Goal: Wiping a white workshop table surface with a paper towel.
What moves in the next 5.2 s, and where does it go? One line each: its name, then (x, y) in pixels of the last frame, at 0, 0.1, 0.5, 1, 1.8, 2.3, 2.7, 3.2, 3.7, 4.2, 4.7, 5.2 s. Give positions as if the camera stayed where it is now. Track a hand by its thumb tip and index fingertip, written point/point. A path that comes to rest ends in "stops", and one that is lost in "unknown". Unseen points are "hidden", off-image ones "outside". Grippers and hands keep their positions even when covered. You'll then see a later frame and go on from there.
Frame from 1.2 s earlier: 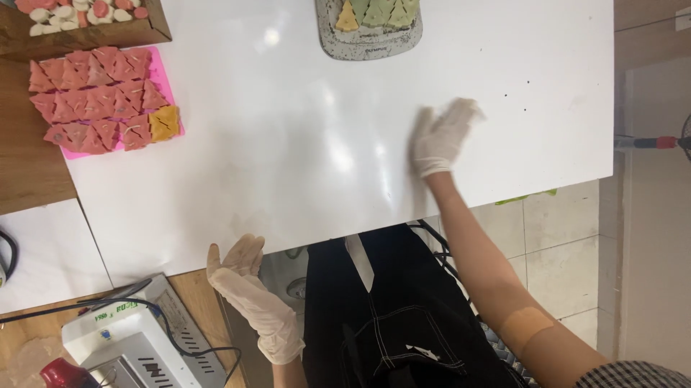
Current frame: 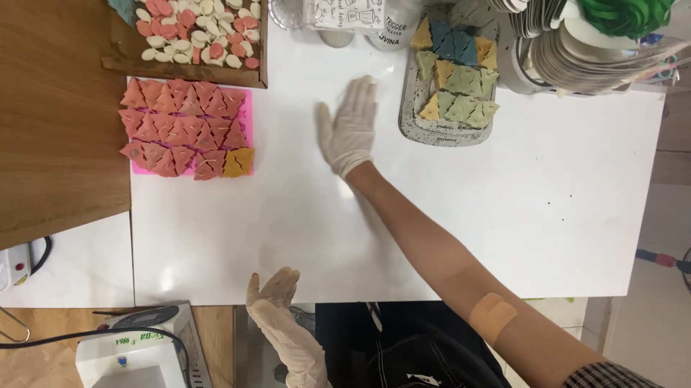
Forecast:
white paper towel: (364, 88) (309, 98) (364, 62) (283, 137) (302, 233) (180, 215) (278, 265) (381, 317) (560, 356) (668, 321) (685, 318) (654, 325)
left hand: (255, 307)/(253, 276) (254, 303)/(252, 275) (248, 298)/(246, 272) (237, 338)/(249, 307) outside/(232, 377) outside/(264, 377) (269, 374)/(305, 343) outside/(270, 377) (540, 382)/(526, 337) (675, 338)/(652, 310) outside (642, 317)/(634, 314)
right hand: (317, 113)/(353, 83) (284, 134)/(307, 93) (321, 80)/(362, 55) (278, 182)/(271, 143) (309, 273)/(291, 242) (178, 261)/(163, 223) (204, 348)/(175, 312) (392, 334)/(377, 328) (569, 375)/(552, 311) (677, 324)/(656, 295) (681, 313)/(679, 297) outside/(662, 299)

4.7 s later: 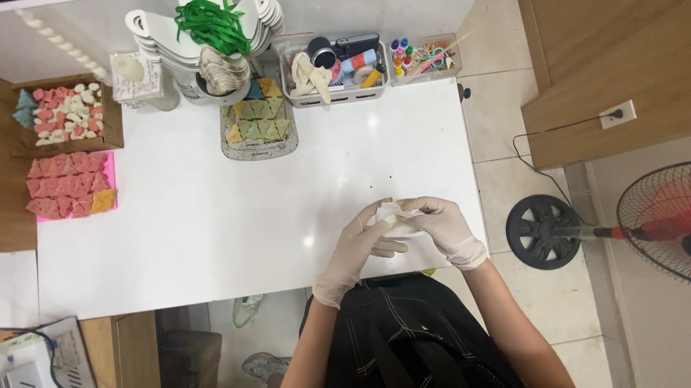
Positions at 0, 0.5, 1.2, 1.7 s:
white paper towel: (393, 219) (372, 233) (397, 90) (352, 65)
left hand: (385, 220)/(389, 205) (360, 229)/(363, 231) (324, 249)/(309, 240) (306, 276)/(290, 270)
right hand: (406, 219)/(399, 206) (400, 212)/(377, 210) (392, 92)/(398, 91) (347, 63)/(351, 61)

